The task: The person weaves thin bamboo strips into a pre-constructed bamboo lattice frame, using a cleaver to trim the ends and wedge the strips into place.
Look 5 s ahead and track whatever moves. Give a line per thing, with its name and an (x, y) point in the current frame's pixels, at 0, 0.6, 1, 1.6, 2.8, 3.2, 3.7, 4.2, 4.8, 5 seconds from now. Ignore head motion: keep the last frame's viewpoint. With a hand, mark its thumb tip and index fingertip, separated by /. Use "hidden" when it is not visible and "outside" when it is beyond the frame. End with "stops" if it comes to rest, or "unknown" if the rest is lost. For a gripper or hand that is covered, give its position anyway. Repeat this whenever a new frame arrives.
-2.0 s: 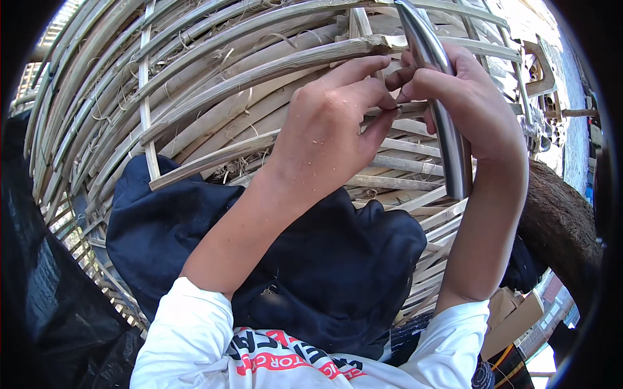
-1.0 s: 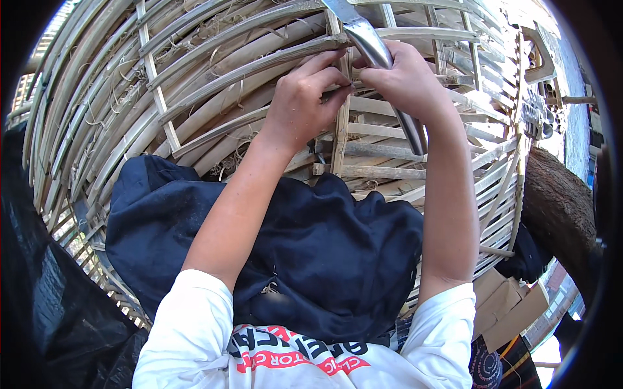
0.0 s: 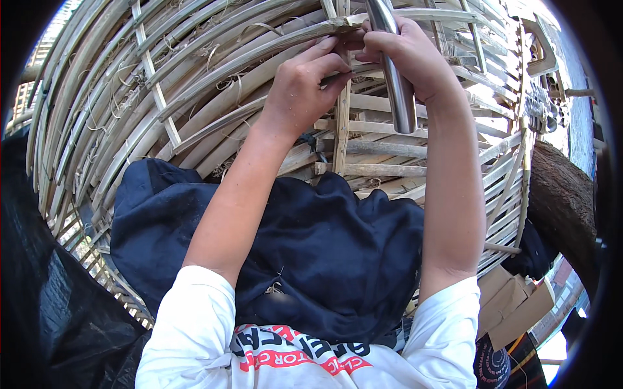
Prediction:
steel cleaver with metal handle: (386, 29) (401, 71) (403, 135) (402, 136) (414, 138) (382, 127) (389, 126) (383, 127) (391, 124) (401, 110)
bamboo lattice frame: (282, 5) outside stops
right hand: (366, 42)/(359, 35) (388, 107)/(390, 95) (396, 163)/(408, 140) (391, 165)/(405, 142) (391, 169)/(401, 162) (369, 152)/(380, 138) (372, 154)/(384, 140) (372, 154)/(385, 143) (375, 150)/(386, 141) (381, 138)/(389, 129)

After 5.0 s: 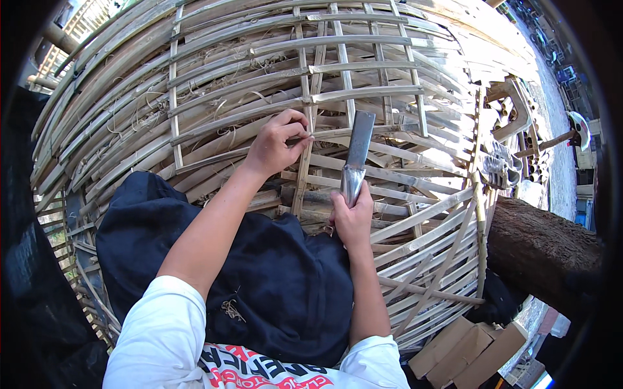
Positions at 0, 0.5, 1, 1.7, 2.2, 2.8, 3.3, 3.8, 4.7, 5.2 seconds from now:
steel cleaver with metal handle: (354, 170) (370, 151) (368, 150) (370, 148) (370, 147) (368, 164) (332, 176) (335, 177) (345, 171) (334, 169)
left hand: (309, 142)/(303, 137) (309, 140)/(306, 135) (310, 140)/(308, 134) (309, 135)/(308, 129) (310, 137)/(308, 133) (314, 138)/(308, 136) (312, 139)/(306, 136) (312, 139)/(306, 136) (316, 138)/(306, 138) (323, 137)/(314, 137)
right hand: (335, 192)/(344, 186) (344, 159)/(356, 143) (341, 158)/(353, 142) (339, 151)/(356, 140) (341, 150)/(358, 138) (348, 185)/(363, 173) (325, 194)/(343, 176) (328, 196)/(344, 178) (334, 193)/(353, 177) (313, 188)/(341, 179)

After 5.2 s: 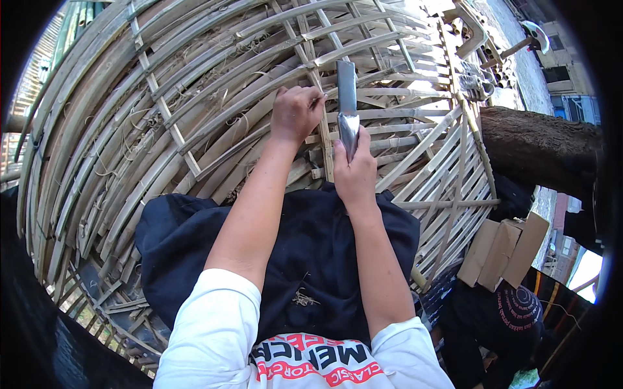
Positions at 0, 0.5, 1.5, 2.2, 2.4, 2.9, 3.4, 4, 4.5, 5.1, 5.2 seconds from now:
steel cleaver with metal handle: (349, 119) (331, 127) (339, 126) (334, 128) (334, 128) (336, 128) (343, 125) (341, 126) (335, 125) (351, 121) (357, 118)
right hand: (338, 141)/(355, 126) (327, 152)/(346, 130) (333, 154)/(351, 127) (332, 155)/(339, 133) (333, 155)/(341, 135) (334, 154)/(342, 134) (335, 153)/(343, 135) (334, 153)/(341, 134) (336, 152)/(343, 132) (343, 150)/(354, 129) (347, 146)/(361, 126)

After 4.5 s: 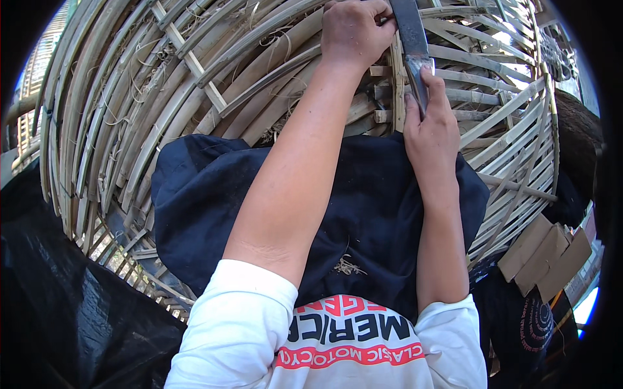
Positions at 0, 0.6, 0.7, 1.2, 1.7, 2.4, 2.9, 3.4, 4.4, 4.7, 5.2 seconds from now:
steel cleaver with metal handle: (418, 62) (442, 61) (449, 60) (429, 62) (428, 46) (413, 64) (436, 72) (428, 75) (432, 34) (425, 21) (428, 24)
left hand: (395, 20)/(383, 18) (399, 22)/(384, 19) (401, 28)/(384, 21) (352, 45)/(345, 14) (360, 47)/outside (348, 41)/(381, 2) (352, 39)/(389, 4) (350, 39)/(387, 5) (335, 47)/(370, 0) (349, 40)/outside (365, 44)/(373, 12)
right hand: (416, 97)/(428, 73) (427, 97)/(445, 73) (434, 93)/(453, 71) (418, 97)/(442, 80) (417, 70)/(437, 54) (406, 90)/(421, 73) (423, 109)/(440, 87) (419, 106)/(435, 85) (406, 36)/(415, 38) (393, 24)/(408, 29) (395, 24)/(412, 29)

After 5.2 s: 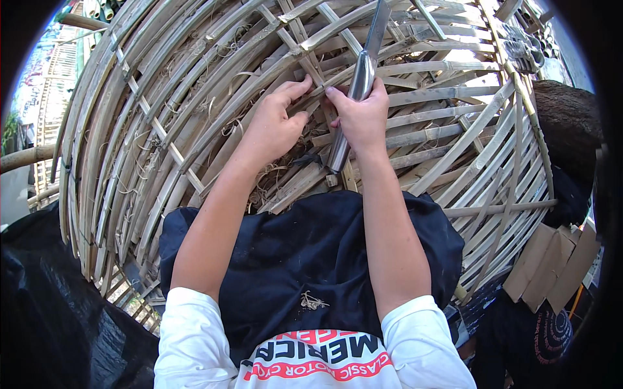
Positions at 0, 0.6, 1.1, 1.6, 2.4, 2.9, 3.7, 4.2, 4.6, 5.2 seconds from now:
steel cleaver with metal handle: (363, 74) (361, 72) (361, 69) (365, 72) (361, 73) (365, 129) (353, 134) (351, 127) (352, 130) (377, 125)
left hand: (306, 114)/(311, 79) (307, 113)/(313, 79) (300, 115)/(310, 74) (300, 114)/(312, 74) (294, 110)/(322, 62) (294, 109)/(324, 63) (301, 110)/(329, 65) (305, 106)/(331, 63) stops
right hand: (330, 86)/(351, 83) (329, 87)/(351, 81) (329, 86)/(351, 79) (330, 86)/(352, 79) (329, 85)/(354, 81) (358, 155)/(377, 132) (362, 166)/(362, 137) stops

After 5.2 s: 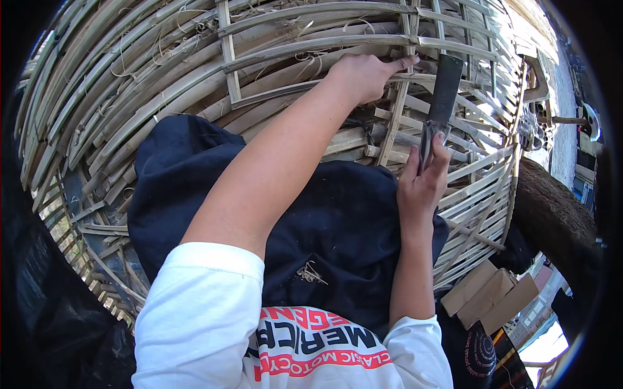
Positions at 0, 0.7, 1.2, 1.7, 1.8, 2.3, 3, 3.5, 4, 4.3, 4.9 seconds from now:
steel cleaver with metal handle: (436, 124) (416, 114) (440, 128) (418, 117) (442, 122) (421, 120) (440, 136) (445, 132) (441, 122) (437, 121) (421, 115)
right hand: (408, 145)/(421, 127) (408, 143)/(419, 124) (414, 145)/(427, 127) (416, 146)/(427, 129) (419, 144)/(432, 127) (418, 147)/(428, 129) (421, 163)/(442, 147) (420, 186)/(433, 181) (430, 173)/(439, 174) (431, 171)/(441, 172) (423, 167)/(435, 169)

